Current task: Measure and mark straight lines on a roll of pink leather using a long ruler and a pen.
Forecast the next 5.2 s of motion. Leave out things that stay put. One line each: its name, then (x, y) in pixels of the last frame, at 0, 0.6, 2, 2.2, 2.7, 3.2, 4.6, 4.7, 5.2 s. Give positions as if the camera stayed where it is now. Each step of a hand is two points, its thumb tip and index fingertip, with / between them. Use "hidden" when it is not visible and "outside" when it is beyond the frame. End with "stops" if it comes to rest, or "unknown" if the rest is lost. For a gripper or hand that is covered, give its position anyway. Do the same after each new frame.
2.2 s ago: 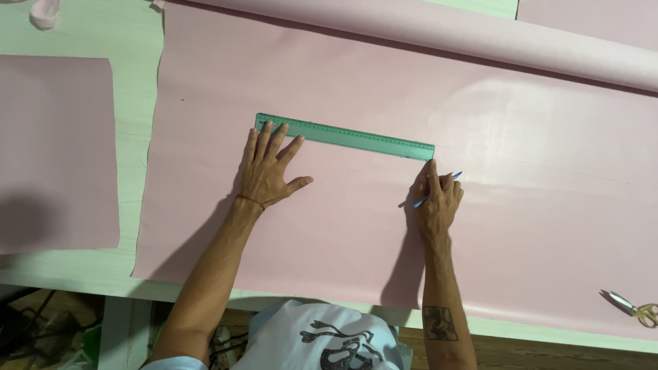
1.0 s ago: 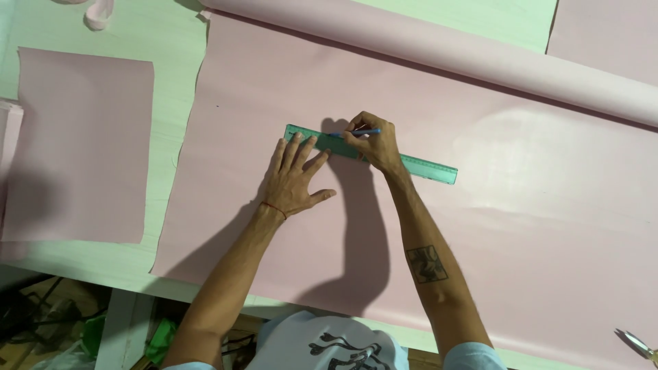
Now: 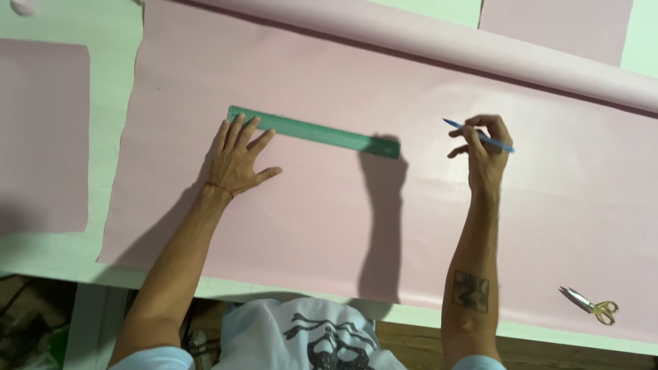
green transparent ruler: (314, 132) (278, 133) (269, 126) (267, 127) (271, 129) (265, 124) (327, 211) (328, 210) (327, 198)
blue ballpoint pen: (479, 136) (375, 174) (358, 167) (293, 126) (210, 99) (275, 107) (435, 319) (444, 341) outside
left hand: (280, 174)/(270, 132) (245, 173)/(233, 133) (240, 165)/(225, 126) (238, 165)/(222, 126) (237, 167)/(221, 137) (238, 165)/(222, 126) (263, 224)/(266, 213) (262, 219)/(266, 210) (281, 238)/(274, 236)
right hand: (463, 127)/(464, 125) (365, 172)/(362, 154) (354, 151)/(359, 137) (284, 119)/(290, 114) (199, 100)/(206, 97) (266, 110)/(270, 108) (446, 314)/(431, 313) (455, 335)/(440, 333) outside

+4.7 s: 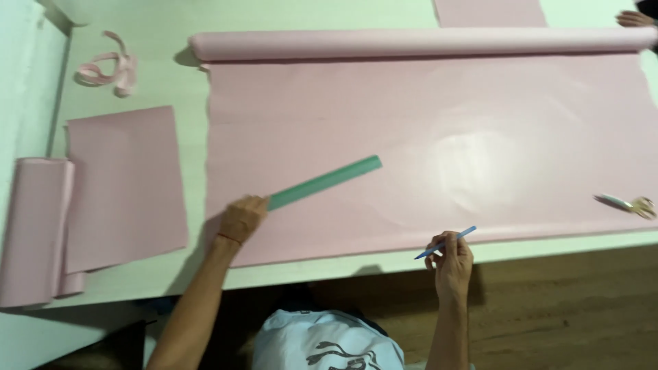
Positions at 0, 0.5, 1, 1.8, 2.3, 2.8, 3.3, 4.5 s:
green transparent ruler: (317, 185) (312, 168) (375, 151) (482, 138) (543, 128) (567, 137) (574, 129) (573, 126)
blue ballpoint pen: (446, 243) (515, 327) (547, 310) (580, 195) (557, 210) (603, 172) (617, 152) (621, 149)
gold-handled scissors: (629, 206) (629, 206) (629, 206) (615, 182) (625, 190) (619, 177) stops
left hand: (260, 207)/(262, 199) (282, 214)/(275, 214) (326, 171)/(327, 171) (445, 159)/(446, 158) (509, 147)/(507, 148) (534, 151)/(534, 154) (549, 151)/(547, 139) (551, 154)/(541, 131)
right hand: (452, 232)/(441, 239) (524, 320)/(509, 322) (545, 306)/(534, 303) (574, 200)/(582, 185) (559, 206)/(550, 198) (593, 173)/(597, 163) (604, 152)/(614, 136) (606, 149)/(614, 132)

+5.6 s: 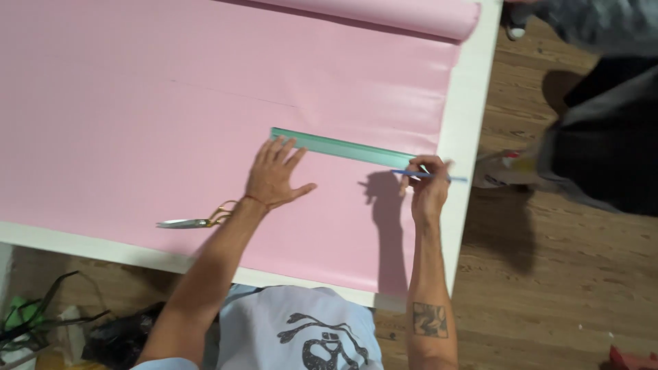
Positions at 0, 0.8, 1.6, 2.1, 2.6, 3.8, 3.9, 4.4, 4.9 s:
blue ballpoint pen: (429, 176) (307, 123) (308, 119) (324, 103) (328, 103) (320, 113) (309, 122) (302, 127) (302, 126)
right hand: (442, 165)/(414, 164) (289, 123)/(300, 121) (291, 118)/(301, 118) (308, 97)/(318, 102) (311, 97)/(323, 104) (301, 111)/(310, 113) (292, 120)/(301, 120) (282, 127)/(294, 126) (283, 127)/(294, 126)

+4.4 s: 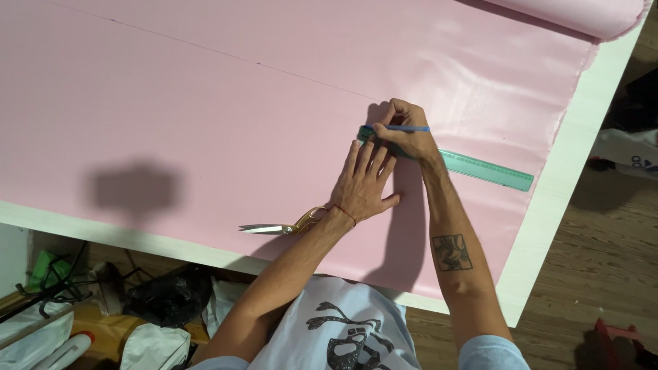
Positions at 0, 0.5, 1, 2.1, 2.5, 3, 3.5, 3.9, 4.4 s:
green transparent ruler: (446, 159) (445, 158) (447, 159) (477, 228) (473, 261) (464, 236) (461, 236) (468, 236) (468, 236)
blue ballpoint pen: (399, 127) (398, 126) (399, 126) (463, 253) (449, 281) (537, 303) (542, 295) (545, 295) (548, 296)
gold-handled scissors: (289, 228) (289, 228) (289, 228) (188, 258) (201, 150) stops
left hand: (401, 198)/(391, 155) (401, 198)/(390, 155) (401, 199)/(391, 157) (259, 233)/(261, 226) (410, 295)/(415, 268) (414, 271)/(413, 241) (407, 266)/(407, 236) (405, 260)/(407, 235) (404, 257)/(406, 234)
right hand: (374, 125)/(388, 125) (374, 125)/(388, 125) (378, 122)/(390, 122) (464, 246)/(465, 224) (451, 278)/(455, 256) (512, 285)/(537, 270) (512, 281)/(543, 267) (512, 282)/(547, 268) (518, 281)/(551, 269)

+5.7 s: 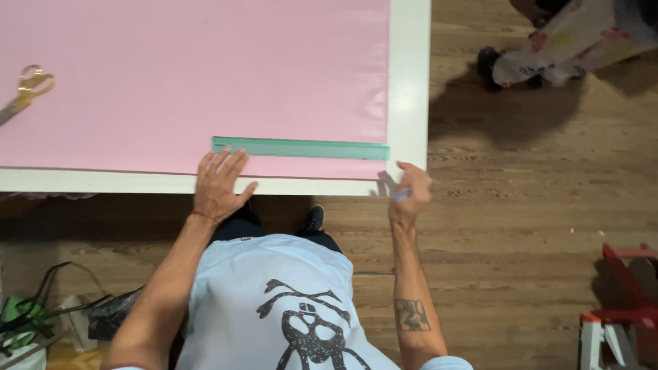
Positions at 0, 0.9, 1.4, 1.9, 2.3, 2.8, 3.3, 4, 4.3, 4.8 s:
green transparent ruler: (301, 149) (313, 167) stops
blue ballpoint pen: (405, 193) (267, 143) (264, 142) (263, 141) (278, 118) (282, 116) (284, 117) (262, 142) stops
left hand: (254, 180)/(244, 155) (275, 208)/(265, 173) (276, 207)/(266, 171) stops
right hand: (391, 173)/(397, 162) (249, 148)/(261, 144) (246, 147)/(259, 143) (247, 145)/(259, 142) (262, 113)/(274, 117) (266, 111)/(279, 116) (269, 110)/(281, 116) (244, 144)/(258, 140) stops

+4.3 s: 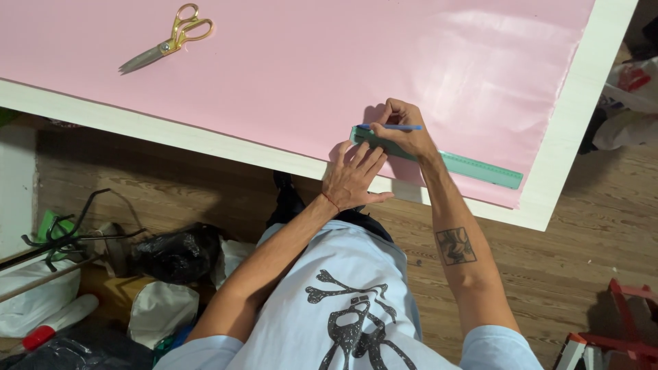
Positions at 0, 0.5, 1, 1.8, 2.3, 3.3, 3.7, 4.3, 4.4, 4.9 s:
green transparent ruler: (437, 159) (436, 160) (433, 159) (342, 79) (355, 74) (350, 71) (350, 69) (350, 69) (349, 69) (346, 79)
blue ballpoint pen: (391, 127) (390, 126) (409, 108) (444, 170) (442, 175) (440, 169) (441, 168) (440, 167) (437, 158) (399, 22)
left hand: (392, 196)/(381, 155) (391, 196)/(380, 155) (387, 195)/(377, 153) (347, 95)/(345, 27) (339, 117)/(360, 44) (337, 115)/(352, 42) (337, 115)/(352, 42) (337, 113)/(351, 41) (336, 113)/(352, 41) (336, 120)/(350, 49)
right hand: (371, 126)/(386, 125) (370, 125)/(384, 124) (392, 102)/(402, 105) (433, 156)/(440, 166) (433, 161)/(439, 170) (430, 156)/(436, 165) (430, 155)/(436, 164) (429, 153)/(435, 161) (426, 145)/(432, 151) (393, 8)/(398, 14)

